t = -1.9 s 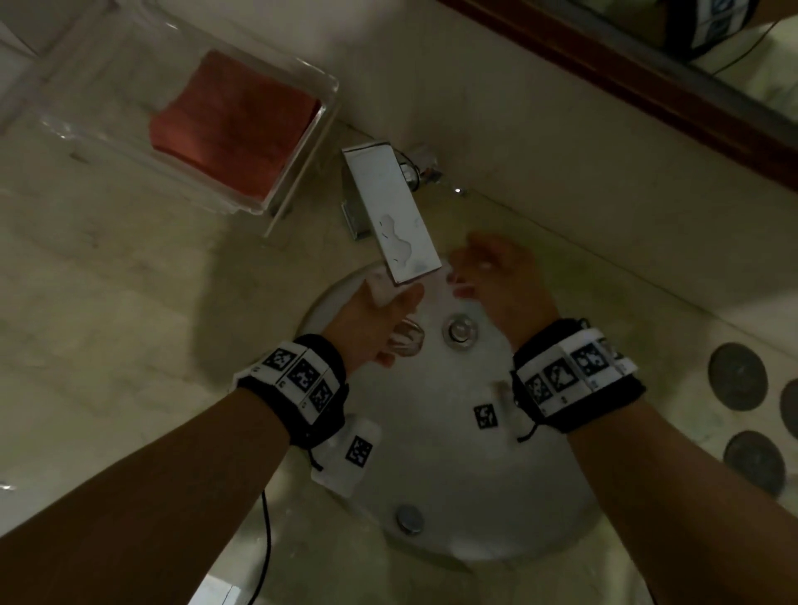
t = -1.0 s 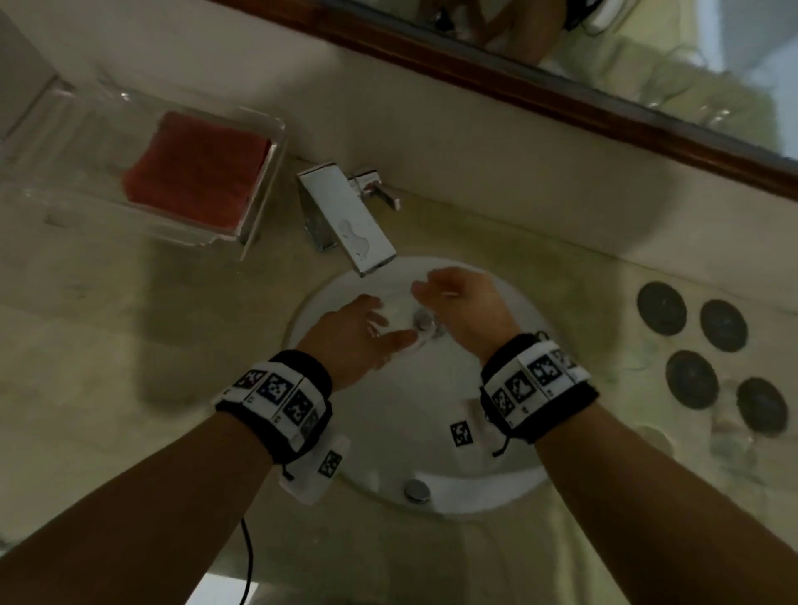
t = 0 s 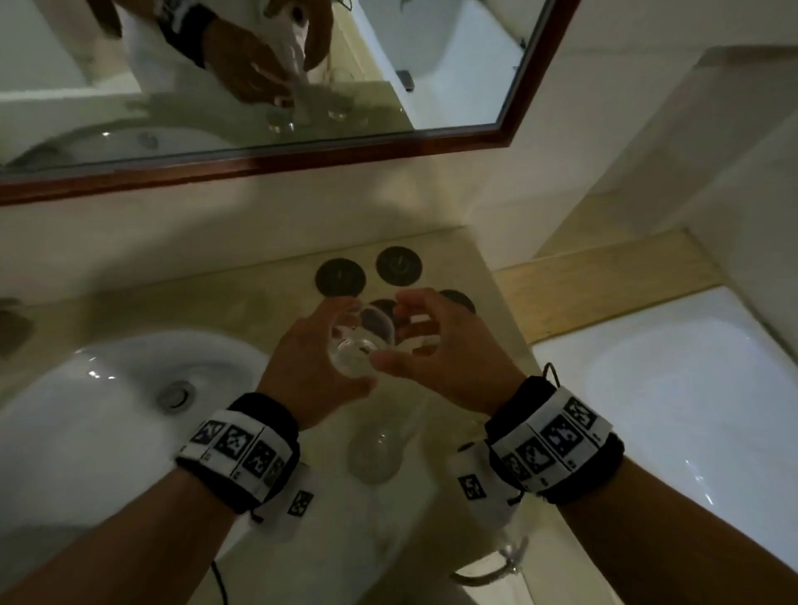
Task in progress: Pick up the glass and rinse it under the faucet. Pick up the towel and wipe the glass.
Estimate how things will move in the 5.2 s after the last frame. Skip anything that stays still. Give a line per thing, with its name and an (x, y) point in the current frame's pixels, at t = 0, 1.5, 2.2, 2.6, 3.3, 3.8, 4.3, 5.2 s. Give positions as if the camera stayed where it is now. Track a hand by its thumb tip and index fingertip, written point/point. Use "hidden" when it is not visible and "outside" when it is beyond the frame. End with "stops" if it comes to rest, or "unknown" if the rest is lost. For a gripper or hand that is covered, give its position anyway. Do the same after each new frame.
orange-red towel: outside outside outside outside outside outside outside (372, 356)
left hand: (380, 382)/(361, 308) (333, 394)/(286, 320) outside outside outside outside outside (310, 328)/(329, 334)
right hand: (369, 356)/(395, 296) (340, 373)/(345, 339) outside outside outside outside outside (402, 303)/(387, 291)

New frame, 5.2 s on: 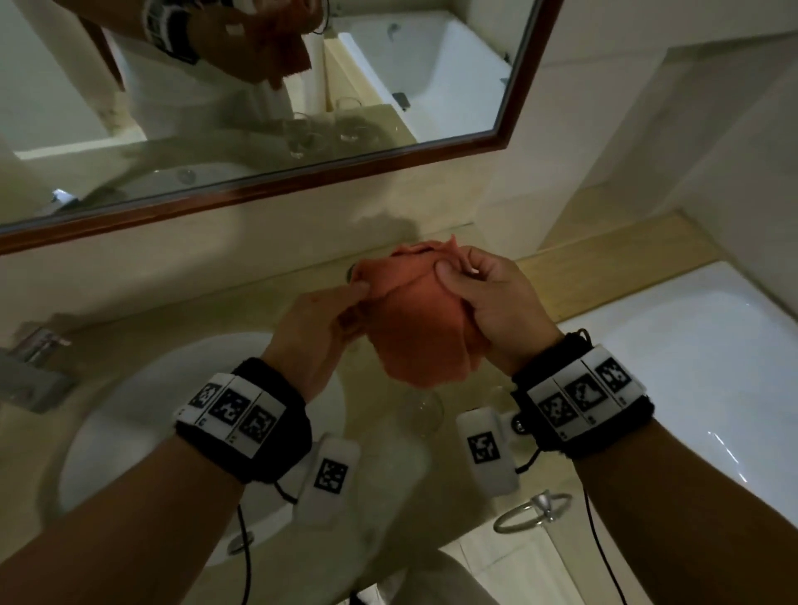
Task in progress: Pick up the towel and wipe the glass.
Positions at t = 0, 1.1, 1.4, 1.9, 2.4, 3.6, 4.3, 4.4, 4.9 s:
clear drinking glass: hidden (400, 350) (393, 342) (296, 300) (209, 297) (175, 327) (180, 322) (178, 314) (178, 301)
orange-red towel: (418, 312) (292, 342) (289, 342) (261, 344) (188, 351) (197, 382) (205, 376) (200, 368) (211, 361)
left hand: (371, 290)/(386, 292) (298, 328)/(304, 298) (261, 351)/(291, 297) (258, 336)/(229, 286) (175, 329)/(181, 310) (219, 392)/(187, 290) (224, 380)/(195, 320) (217, 362)/(191, 304) (212, 356)/(196, 314)
right hand: (437, 269)/(424, 261) (382, 376)/(402, 325) (379, 366)/(395, 325) (281, 343)/(275, 257) (200, 340)/(224, 258) (124, 363)/(168, 300) (168, 363)/(171, 269) (147, 355)/(187, 271) (158, 338)/(169, 247)

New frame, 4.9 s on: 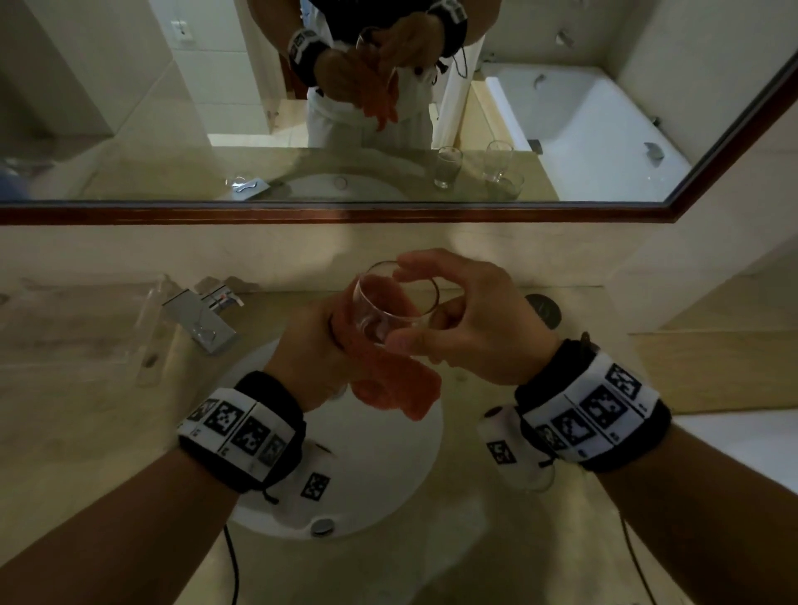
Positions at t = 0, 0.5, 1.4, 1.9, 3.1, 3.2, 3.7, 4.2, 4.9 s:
clear drinking glass: (393, 306) (387, 301) (382, 313) (390, 318) (361, 321) (361, 332) (372, 299) (387, 318) (395, 326)
orange-red towel: (389, 362) (387, 360) (385, 360) (388, 366) (373, 372) (369, 367) (340, 346) (330, 321) (351, 335)
left hand: (400, 359)/(392, 318) (386, 340)/(381, 296) (407, 372)/(379, 272) (409, 373)/(397, 287) (388, 376)/(366, 283) (391, 391)/(367, 286) (341, 320)/(337, 275) (358, 285)/(302, 275) (380, 404)/(383, 368)
right hand: (388, 336)/(399, 259) (392, 338)/(396, 258) (371, 345)/(398, 271) (383, 351)/(397, 268) (358, 362)/(376, 294) (349, 380)/(382, 304) (374, 338)/(378, 272) (369, 354)/(376, 271) (372, 368)/(381, 274)

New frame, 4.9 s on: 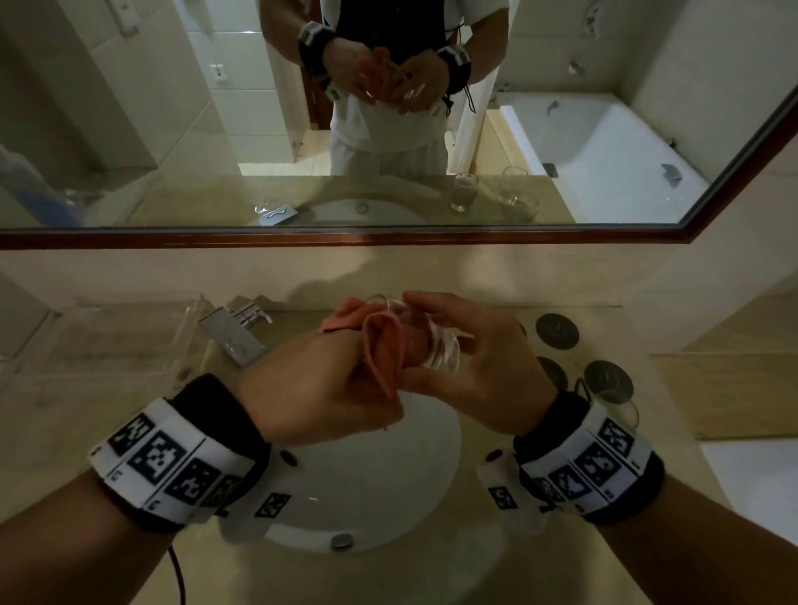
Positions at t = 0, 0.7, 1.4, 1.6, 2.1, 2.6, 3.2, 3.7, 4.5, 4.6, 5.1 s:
clear drinking glass: (418, 339) (421, 344) (409, 345) (416, 326) (405, 325) (400, 323) (382, 315) (374, 306) (319, 274) (313, 266) (283, 253)
orange-red towel: (378, 347) (370, 347) (365, 339) (364, 332) (365, 324) (360, 325) (339, 317) (327, 311) (254, 271) (246, 265) (201, 245)
left hand: (405, 411)/(407, 379) (403, 351)/(413, 353) (388, 347)/(406, 346) (378, 322)/(400, 322) (388, 310)/(404, 316) (375, 316)/(395, 311) (361, 303)/(379, 303) (349, 295)/(369, 295) (266, 239)/(297, 227) (254, 231)/(287, 227) (209, 201)/(258, 205)
right hand: (397, 377)/(405, 292) (404, 379)/(403, 299) (406, 323)/(395, 320) (397, 345)/(398, 305) (410, 309)/(398, 313) (409, 299)/(393, 312) (397, 282)/(384, 306) (398, 281)/(378, 289) (326, 237)/(319, 243) (293, 278)/(312, 222) (260, 249)/(281, 208)

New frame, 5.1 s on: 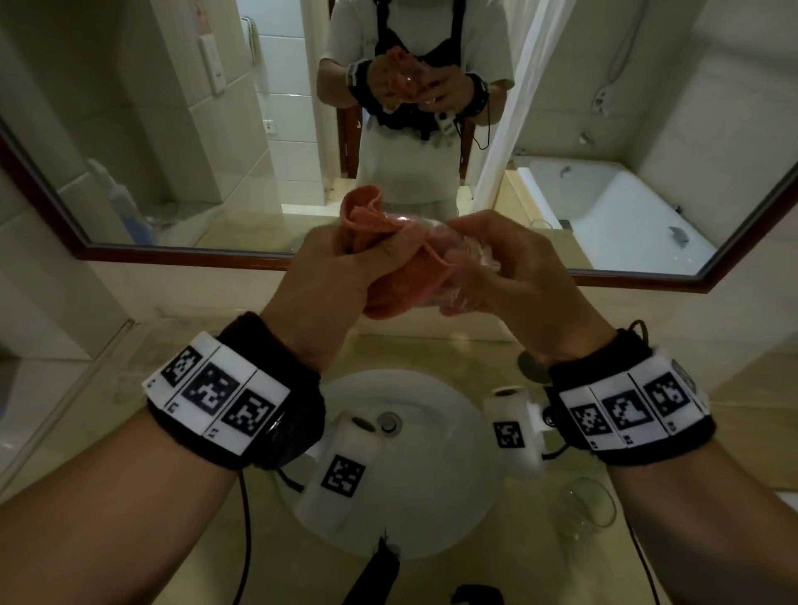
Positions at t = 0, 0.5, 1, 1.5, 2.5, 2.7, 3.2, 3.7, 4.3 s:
clear drinking glass: (446, 264) (443, 276) (474, 287) (585, 267) (596, 308) (590, 326) (543, 358) (538, 353) (555, 346)
orange-red towel: (393, 256) (406, 272) (409, 257) (479, 302) (499, 318) (475, 327) (450, 337) (437, 341) (471, 345)
left hand: (419, 227)/(426, 233) (429, 265)/(441, 260) (406, 224)/(417, 229) (475, 277)/(497, 282) (475, 295)/(508, 306) (455, 302)/(479, 317) (431, 317)/(440, 329) (415, 324)/(433, 332) (450, 326)/(464, 331)
right hand: (442, 259)/(438, 236) (420, 334)/(412, 257) (452, 335)/(467, 264) (545, 304)/(588, 236) (565, 325)/(598, 286) (567, 341)/(596, 309) (542, 369)/(551, 353) (535, 359)/(540, 343) (540, 425)/(539, 392)

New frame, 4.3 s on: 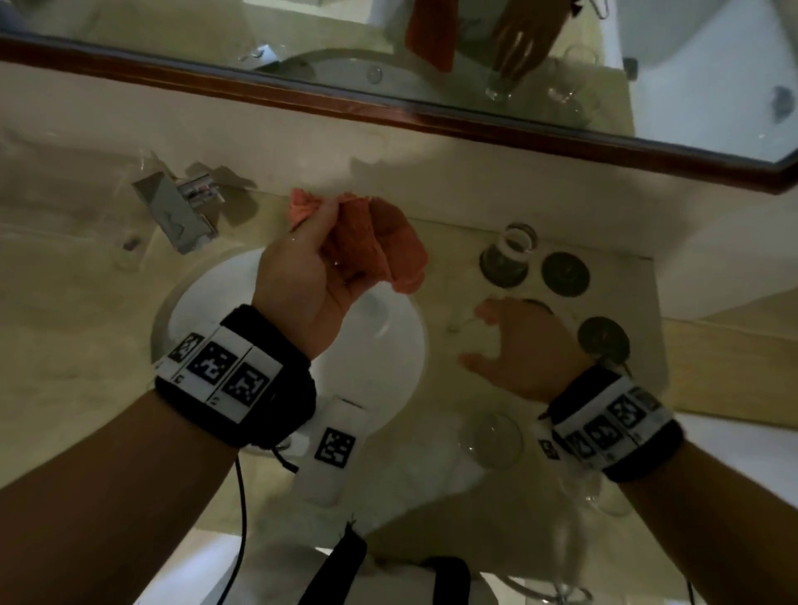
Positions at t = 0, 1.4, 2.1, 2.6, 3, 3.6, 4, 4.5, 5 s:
orange-red towel: (368, 240) (105, 283) (112, 292) (79, 299) (66, 296) (21, 320) (25, 355) outside (75, 315)
clear drinking glass: (490, 439) (147, 247) (23, 195) outside outside outside outside (2, 203) outside
left hand: (327, 205)/(368, 216) (76, 223)/(120, 213) (79, 254)/(118, 176) (100, 287)/(80, 159) (50, 256)/(88, 90) (59, 285)/(44, 106) outside/(60, 158) outside/(89, 95) (20, 268)/(108, 145)
right hand: (455, 356)/(474, 310) (108, 279)/(260, 136) outside/(156, 94) outside/(146, 78) outside/(147, 7) outside/(165, 51) (8, 319)/(154, 101) (14, 230)/(168, 76) outside/(166, 67)

